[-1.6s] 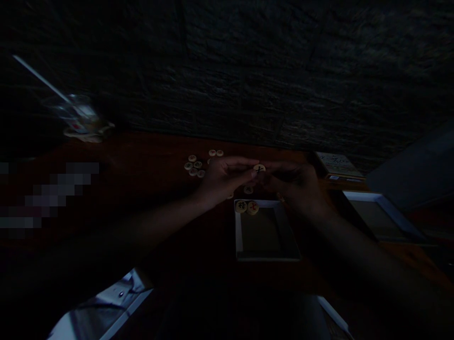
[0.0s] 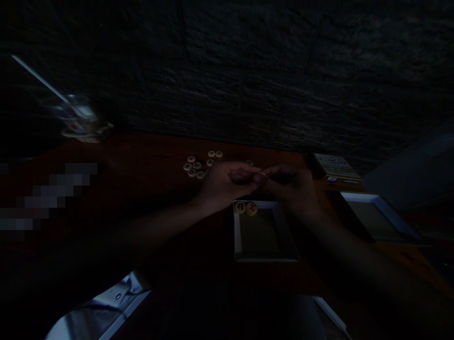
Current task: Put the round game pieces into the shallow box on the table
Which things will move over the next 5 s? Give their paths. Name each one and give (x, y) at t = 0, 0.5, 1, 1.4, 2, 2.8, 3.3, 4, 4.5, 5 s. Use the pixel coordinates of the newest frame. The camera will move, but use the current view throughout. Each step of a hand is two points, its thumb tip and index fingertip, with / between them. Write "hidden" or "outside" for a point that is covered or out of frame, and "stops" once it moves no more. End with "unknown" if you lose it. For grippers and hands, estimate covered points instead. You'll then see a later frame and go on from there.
left hand: (262, 185)/(261, 172) (259, 174)/(259, 163) (261, 179)/(258, 168) (262, 185)/(258, 173) (261, 173)/(255, 168) (265, 175)/(265, 175) stops
right hand: (255, 178)/(258, 176) (255, 180)/(256, 167) (259, 175)/(257, 170) (254, 179)/(255, 179) (257, 180)/(258, 168) (258, 184)/(254, 166) stops

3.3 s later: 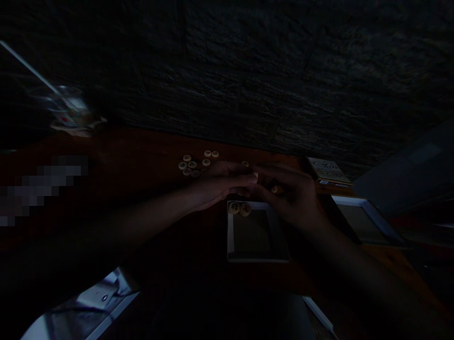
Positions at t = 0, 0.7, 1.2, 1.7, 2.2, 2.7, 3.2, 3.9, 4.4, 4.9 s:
left hand: (257, 181)/(258, 179) (259, 179)/(258, 179) (259, 176)/(259, 179) (259, 178)/(259, 177) (260, 179)/(262, 178) (260, 184)/(260, 179) (261, 181)/(259, 179) (256, 176)/(254, 168) (258, 183)/(254, 173) (257, 180)/(254, 175)

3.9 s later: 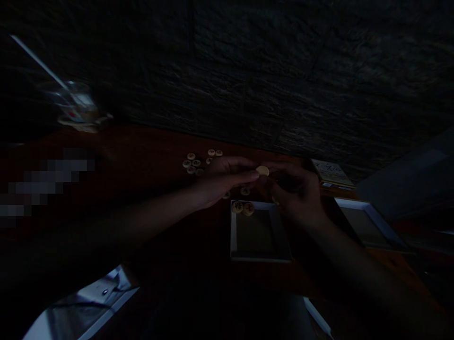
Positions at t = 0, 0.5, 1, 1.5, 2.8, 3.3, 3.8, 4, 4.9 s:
round wooden game piece with black character: (262, 172) (261, 177) (261, 177) (260, 178) (262, 176) (259, 180) (260, 176) (259, 181) (256, 173)
left hand: (263, 176)/(260, 168) (264, 182)/(260, 173) (264, 180)/(260, 174) (265, 185)/(261, 177) (265, 185)/(261, 173) (262, 180)/(260, 178) (264, 187)/(261, 175) (266, 191)/(262, 179) (261, 170)/(259, 174)

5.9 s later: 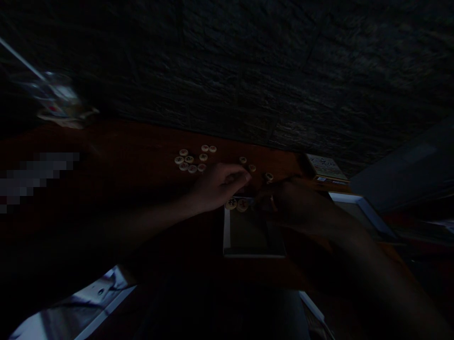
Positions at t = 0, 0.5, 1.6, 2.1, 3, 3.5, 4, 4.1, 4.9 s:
round wooden game piece with black character: hidden hidden hidden (223, 180) (226, 176) (243, 172) (253, 176) (254, 175) (253, 178)
left hand: (252, 177)/(251, 186) (251, 179)/(249, 190) (248, 171)/(249, 180) (223, 139)/(228, 145) (227, 181)/(229, 180) (249, 173)/(248, 169) (255, 178)/(255, 172) stops
right hand: (263, 211)/(258, 213) (260, 209)/(255, 213) (271, 184)/(267, 185) (283, 165)/(280, 169) (275, 171)/(271, 175) (257, 174)/(255, 175) (254, 176)/(252, 177) (254, 176)/(253, 178) (253, 176)/(253, 184)

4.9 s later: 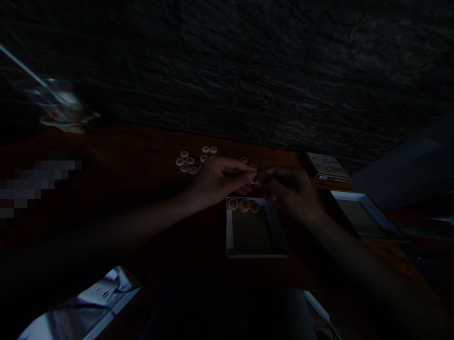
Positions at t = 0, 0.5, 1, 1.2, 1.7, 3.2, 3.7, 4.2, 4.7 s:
left hand: (259, 177)/(259, 174) (258, 185)/(261, 172) (259, 186)/(260, 173) (260, 180)/(260, 169) (258, 175)/(260, 170) (257, 178)/(255, 173) (258, 181)/(258, 175) (259, 181)/(258, 174) (259, 192)/(260, 178)
right hand: (254, 176)/(254, 184) (256, 175)/(253, 182) (254, 178)/(251, 180) (252, 183)/(253, 178) (253, 182)/(252, 180) (255, 180)/(252, 173) (252, 181)/(252, 178) (254, 179)/(250, 182) (251, 185)/(252, 181)

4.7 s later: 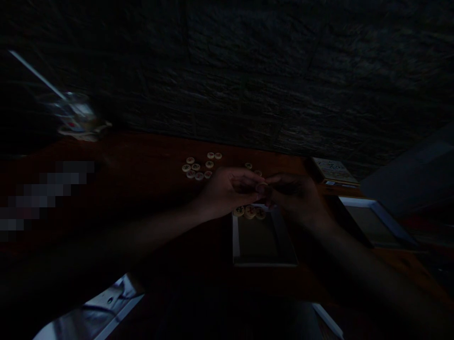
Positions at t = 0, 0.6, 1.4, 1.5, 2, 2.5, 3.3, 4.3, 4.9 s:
round wooden game piece with black character: (262, 189) (259, 185) (263, 184) stops
left hand: (265, 198)/(266, 184) (265, 191)/(263, 177) (266, 191)/(265, 178) (266, 193)/(265, 178) (267, 194)/(266, 179) (267, 192)/(265, 175) (264, 181)/(263, 175) stops
right hand: (257, 192)/(258, 188) (260, 191)/(256, 182) (260, 193)/(259, 187) (260, 195)/(260, 188) (261, 189)/(259, 188) (260, 194)/(261, 182) (268, 183)/(266, 182) (260, 190)/(262, 180) (261, 194)/(259, 178)

